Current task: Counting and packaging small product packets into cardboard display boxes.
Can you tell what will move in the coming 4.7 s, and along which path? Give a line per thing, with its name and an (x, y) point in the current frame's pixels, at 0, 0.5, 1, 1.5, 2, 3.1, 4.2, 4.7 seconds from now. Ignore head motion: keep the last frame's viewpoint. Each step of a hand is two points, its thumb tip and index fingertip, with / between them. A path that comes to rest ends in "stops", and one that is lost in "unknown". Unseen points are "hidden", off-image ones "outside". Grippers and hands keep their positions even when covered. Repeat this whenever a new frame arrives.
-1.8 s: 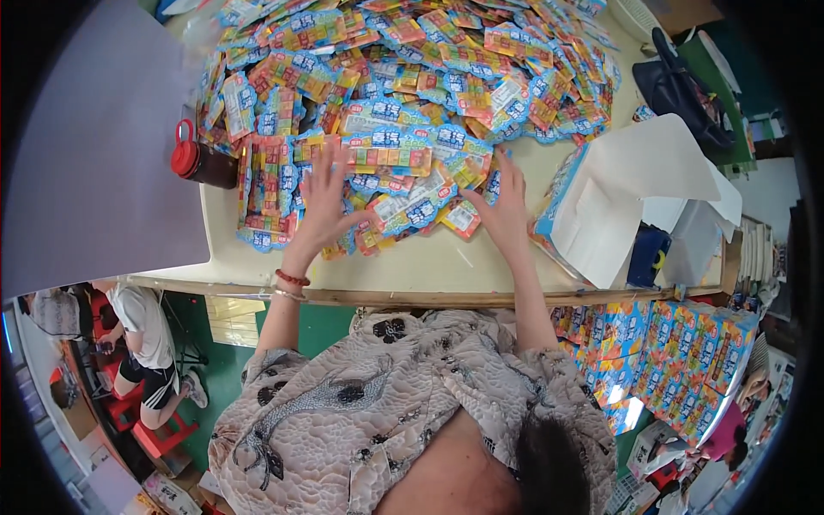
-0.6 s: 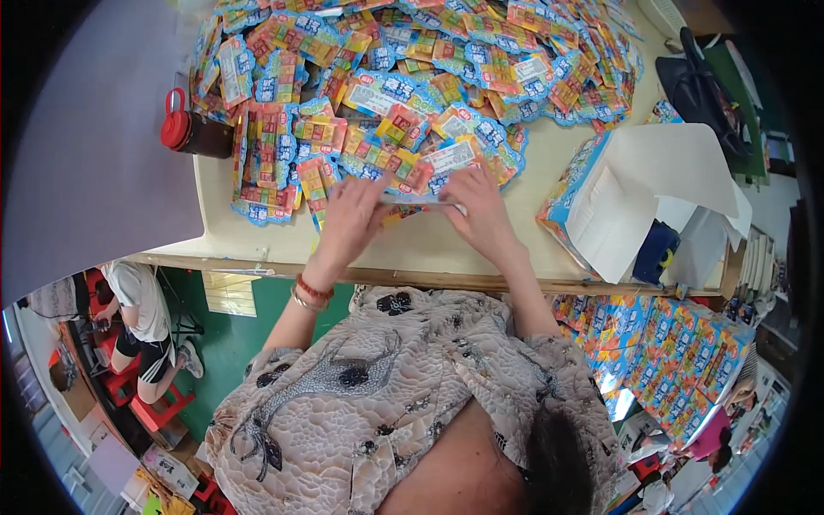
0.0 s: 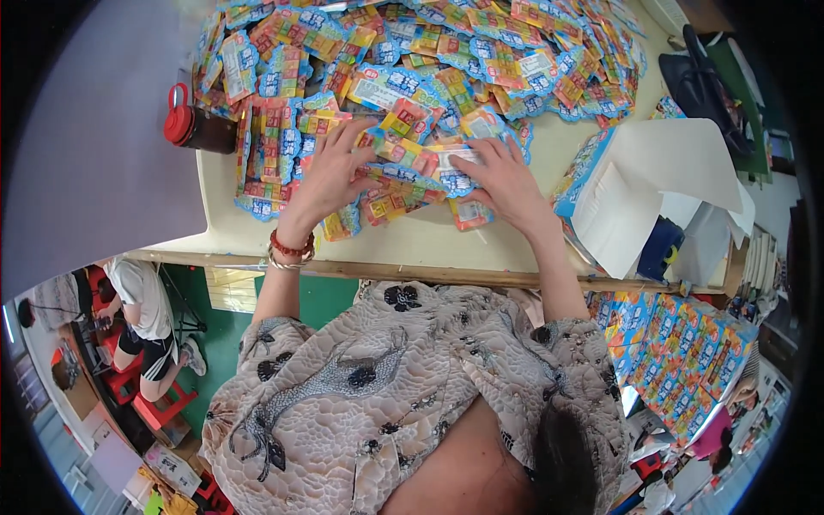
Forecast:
stack of colorful candy packets: (402, 178) (433, 222) (442, 234) (440, 249) (424, 252) (418, 244) (417, 250) (403, 257)
colorful candy packet: (337, 216) (337, 216) (337, 216) (337, 216) (337, 216) (337, 216) (337, 216) (333, 192)
colorful candy packet: hidden (488, 180) (477, 193) hidden hidden hidden hidden hidden
colorful candy packet: hidden hidden (460, 160) (464, 186) (435, 221) hidden hidden hidden
colorful candy packet: hidden (405, 186) (405, 186) (405, 186) (405, 186) (415, 224) hidden hidden
left hand: (373, 182)/(368, 167) (421, 237)/(409, 202) (412, 247)/(413, 222) (413, 256)/(418, 226) (403, 258)/(399, 227) (408, 267)/(380, 205) (402, 266)/(387, 215) (382, 278)/(373, 243)
right hand: (480, 191)/(460, 157) (467, 220)/(466, 218) (497, 203)/(507, 177) (503, 193)/(474, 168) (458, 229)/(444, 215) (452, 234)/(441, 221) (450, 242)/(440, 234) (357, 199)/(372, 206)

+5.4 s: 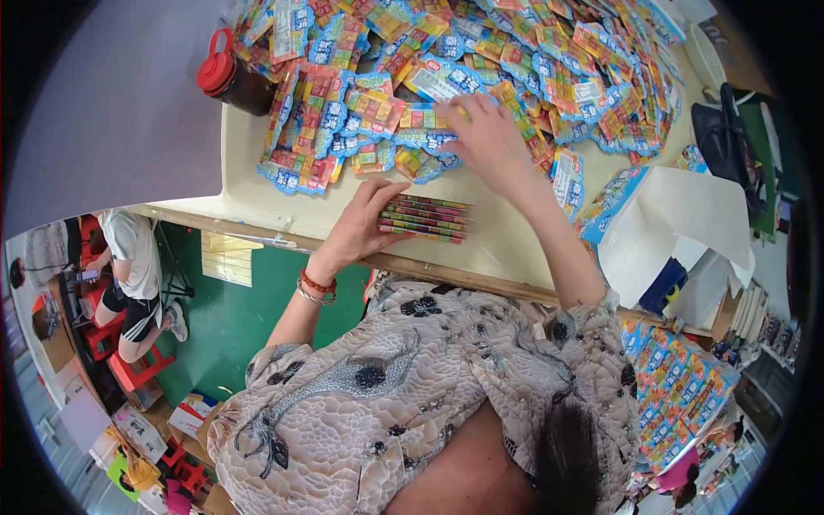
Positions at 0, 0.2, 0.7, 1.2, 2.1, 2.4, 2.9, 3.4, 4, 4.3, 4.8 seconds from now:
stack of colorful candy packets: (424, 219) (424, 225) (437, 237) (436, 229) (434, 231) (428, 227) (435, 237) (442, 244) (446, 237) (445, 231) (447, 231)
colorful candy packet: (425, 129) (436, 143) hidden hidden hidden hidden hidden hidden hidden hidden hidden
colorful candy packet: (442, 81) (442, 81) (442, 81) (442, 81) (442, 81) (442, 81) (488, 119) (481, 183) (463, 206) hidden hidden
colorful candy packet: hidden hidden (439, 148) (434, 146) (461, 199) hidden hidden hidden hidden hidden hidden
colorful candy packet: hidden hidden hidden hidden (442, 143) (442, 143) (442, 143) (442, 143) (436, 134) (466, 140) (491, 192)
left hand: (408, 236)/(405, 183) (404, 242)/(401, 202) (406, 256)/(419, 206) (409, 249)/(406, 197) (413, 270)/(404, 206) (409, 262)/(399, 197) (407, 265)/(414, 207) (414, 267)/(416, 189) (408, 259)/(424, 198) (415, 262)/(424, 196) (418, 255)/(430, 189)
right hand: (449, 146)/(445, 119) (472, 146)/(464, 121) (468, 173)/(453, 158) (433, 185)/(426, 168) (470, 206)/(466, 187) (492, 161)/(489, 140) (499, 132)/(485, 119) (479, 171)/(471, 175) (439, 162)/(426, 138) (479, 152)/(481, 133) (510, 201)/(510, 168)

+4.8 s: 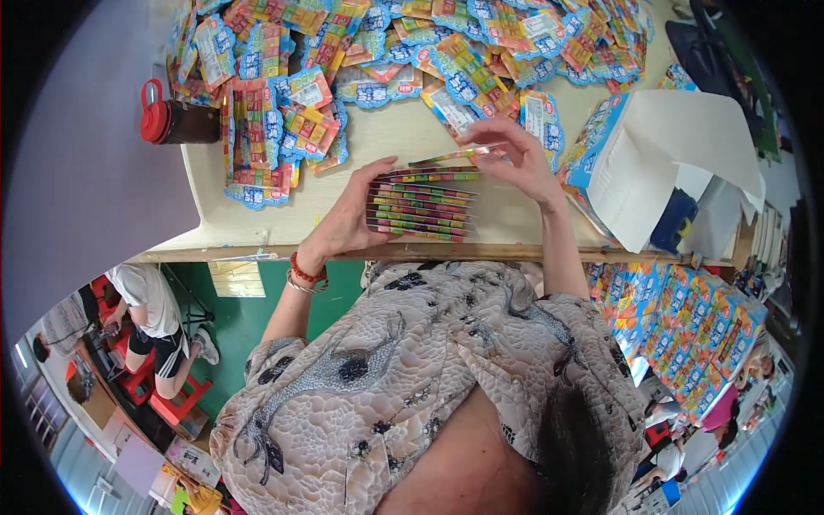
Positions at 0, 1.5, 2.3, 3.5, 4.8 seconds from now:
left hand: (398, 237)/(393, 168) (403, 234)/(363, 147) (405, 235)/(366, 147) (405, 235)/(362, 146) (403, 235)/(373, 156)
right hand: (479, 160)/(470, 126) (494, 187)/(484, 152) (476, 196)/(482, 160) (472, 193)/(481, 162) (455, 257)/(462, 155)

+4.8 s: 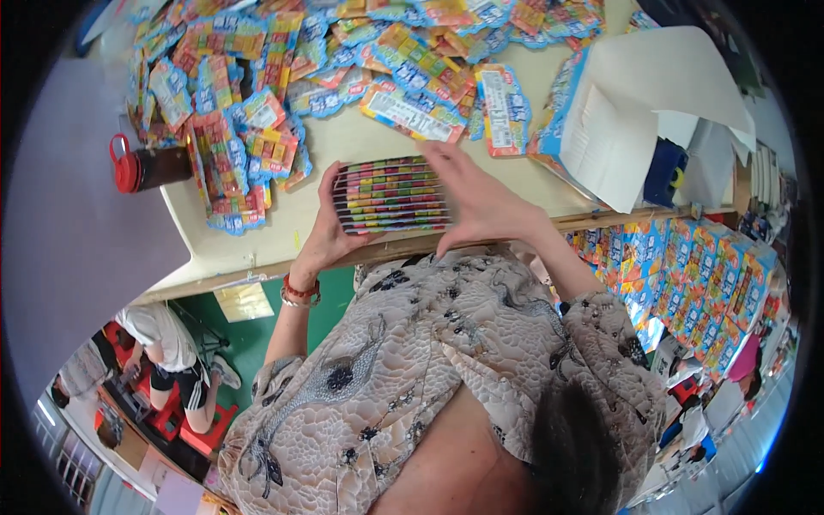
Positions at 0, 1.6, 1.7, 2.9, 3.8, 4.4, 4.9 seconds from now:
stack of colorful candy packets: (391, 196) (582, 150) (583, 151) (573, 160) (588, 91) (599, 94) (599, 94)
open cardboard display box: (597, 131) (590, 127) (591, 128) (568, 117) (591, 58) (601, 77) (601, 77)
left hand: (383, 235)/(338, 163) (549, 161)/(589, 112) (551, 163)/(589, 112) (553, 158)/(597, 136) (569, 120)/(597, 67) (271, 27)/(244, 3) outside
right hand: (436, 249)/(423, 145) (604, 197)/(610, 180) (604, 196)/(608, 182) (622, 154)/(630, 144) (621, 49)/(623, 32) outside outside

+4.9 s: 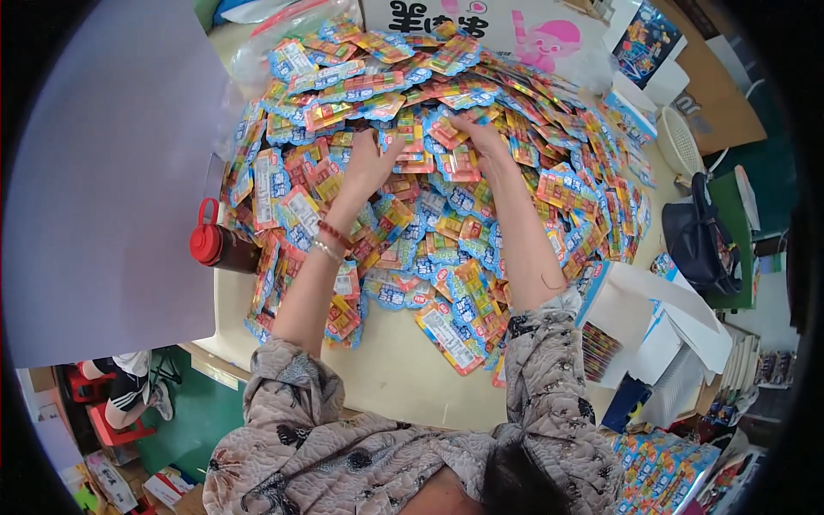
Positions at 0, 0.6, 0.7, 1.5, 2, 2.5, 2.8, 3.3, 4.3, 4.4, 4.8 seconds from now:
stack of colorful candy packets: (407, 144) (408, 162) (429, 179) (421, 328) (412, 352) (414, 348) (420, 362) (415, 365) (404, 360) (405, 359) (400, 364)
colorful candy packet: hidden hidden hidden hidden hidden (461, 320) (436, 325) (414, 351) hidden hidden hidden
left hand: (403, 142)/(373, 135) (407, 179)/(394, 163) (418, 201)/(410, 180) (401, 355)/(401, 298) (400, 372)/(373, 317) (399, 365)/(390, 312) (394, 375)/(398, 346) (386, 380)/(388, 343) (393, 379)/(373, 323) (392, 380)/(381, 328) (390, 383)/(372, 339)
right hand: (448, 116)/(450, 122) (468, 181)/(468, 165) (467, 182)/(464, 167) (447, 334)/(445, 272) (440, 370)/(440, 336) (509, 307)/(508, 298) (473, 293)/(467, 290) (444, 325)/(445, 324) (443, 343)/(428, 325) (441, 341)/(428, 329) (439, 346)/(428, 344)

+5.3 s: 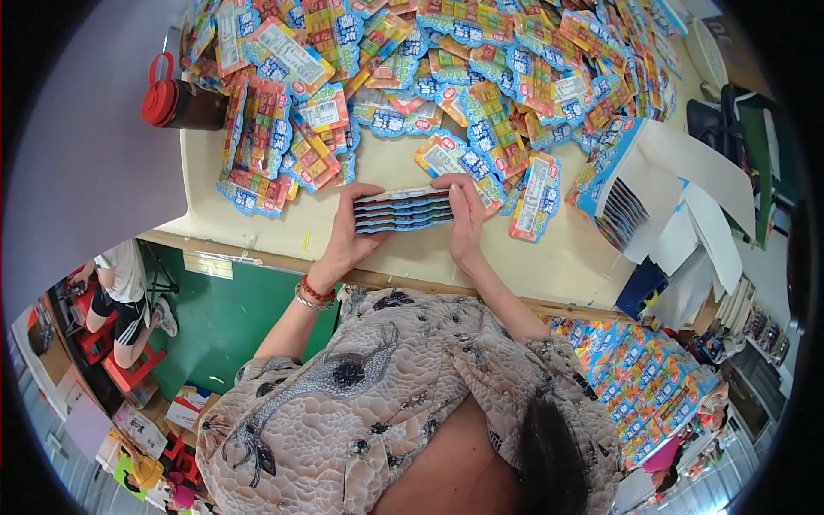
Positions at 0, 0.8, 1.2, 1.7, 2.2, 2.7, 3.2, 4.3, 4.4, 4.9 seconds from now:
stack of colorful candy packets: (403, 211) (391, 231) (402, 209) (404, 212) (415, 214) (415, 231) (419, 234) (423, 224) stops
colorful candy packet: (457, 165) (443, 173) (463, 151) (424, 193) hidden hidden hidden hidden hidden hidden
left hand: (397, 231)/(375, 189) (376, 249)/(361, 214) (386, 251)/(377, 202) (393, 243)/(374, 197) (399, 235)/(395, 189) (395, 247)/(394, 205) (404, 244)/(388, 203) (407, 251)/(397, 196) (407, 255)/(396, 201) (402, 256)/(389, 193)
right hand: (454, 188)/(437, 186) (451, 199)/(462, 163) (469, 176)/(474, 162) (510, 166)/(496, 135) (485, 121)/(441, 106) (482, 127)/(480, 125) (453, 172)/(441, 164) (466, 116)/(446, 83) (469, 128)/(461, 100) (469, 179)/(451, 149)

